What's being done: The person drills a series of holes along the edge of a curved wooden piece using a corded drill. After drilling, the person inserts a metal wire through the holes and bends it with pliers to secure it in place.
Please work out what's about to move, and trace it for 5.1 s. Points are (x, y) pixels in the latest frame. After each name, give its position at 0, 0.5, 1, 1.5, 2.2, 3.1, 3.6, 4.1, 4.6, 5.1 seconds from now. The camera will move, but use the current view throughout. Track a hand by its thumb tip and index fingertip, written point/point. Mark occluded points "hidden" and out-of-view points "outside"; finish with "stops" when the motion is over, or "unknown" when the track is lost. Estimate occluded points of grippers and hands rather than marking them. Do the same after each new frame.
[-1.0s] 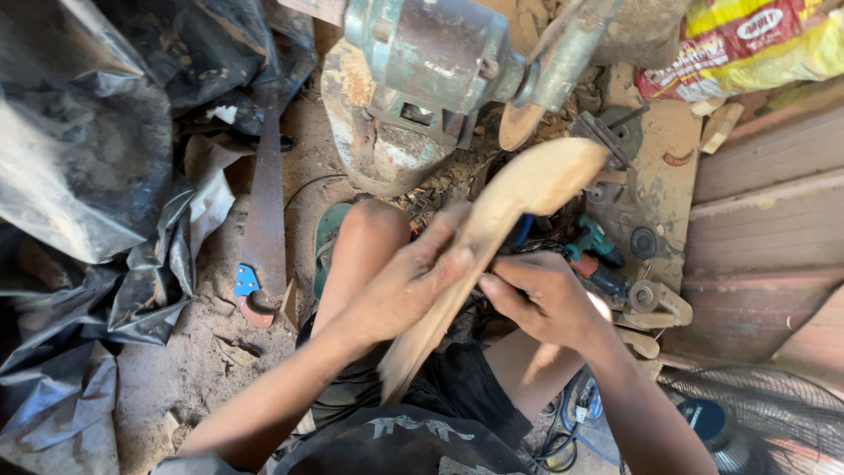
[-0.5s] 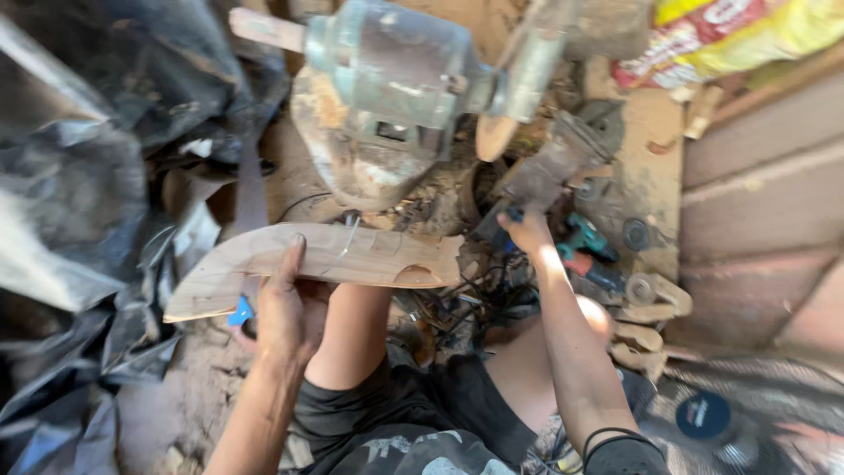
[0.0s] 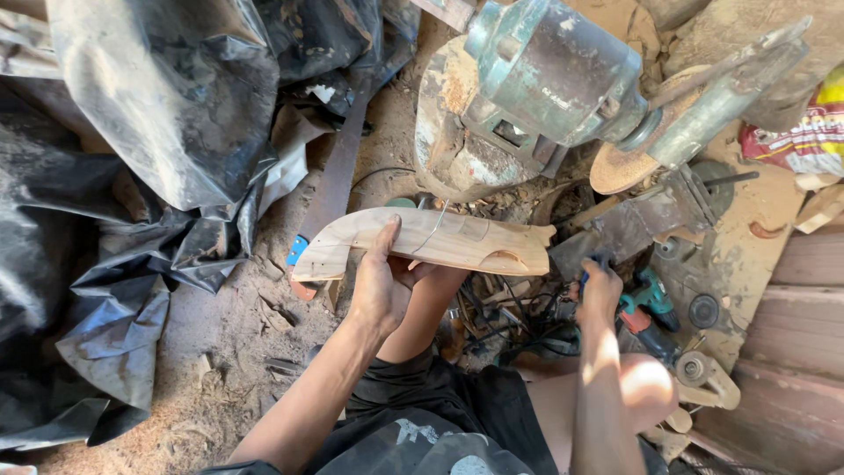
curved wooden piece: (419, 237) (416, 249) (421, 251) (424, 248) (451, 247) (484, 234) (481, 229) (469, 239) (460, 254) (410, 254)
blue-handled pliers: (588, 272) (452, 296) (455, 298) (457, 298) (472, 288) (586, 278) (587, 263) (584, 270) stops
short metal wire: (434, 228) (450, 246) (461, 254) (463, 253) (454, 241) (444, 248) (442, 250) (474, 250) (507, 250) (491, 251)
left hand: (391, 223)/(409, 219) (398, 238)/(418, 235) (408, 242)/(423, 240) (416, 267)/(422, 258) (451, 267)/(436, 250) (444, 254)/(442, 243) (446, 249)/(441, 242) (452, 266)/(465, 247) (403, 280)/(398, 231) (342, 236)/(359, 215)
right hand: (586, 252)/(582, 263) (452, 329)/(470, 316) (453, 329)/(472, 318) (459, 325)/(475, 316) (489, 317)/(493, 310) (568, 265)/(564, 284) (574, 255)/(604, 255) (466, 268)/(466, 261) (519, 279)/(511, 253) (497, 272)/(483, 268)

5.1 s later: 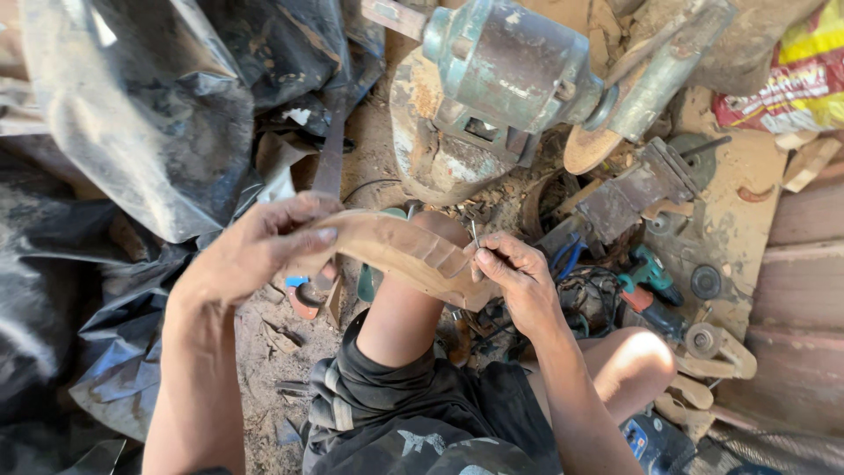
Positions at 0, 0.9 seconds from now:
curved wooden piece: (396, 248) (430, 259)
short metal wire: (475, 236) (460, 225)
left hand: (326, 236)/(341, 216) (455, 228)/(433, 191)
right hand: (483, 256)/(470, 254) (471, 241)/(474, 232)

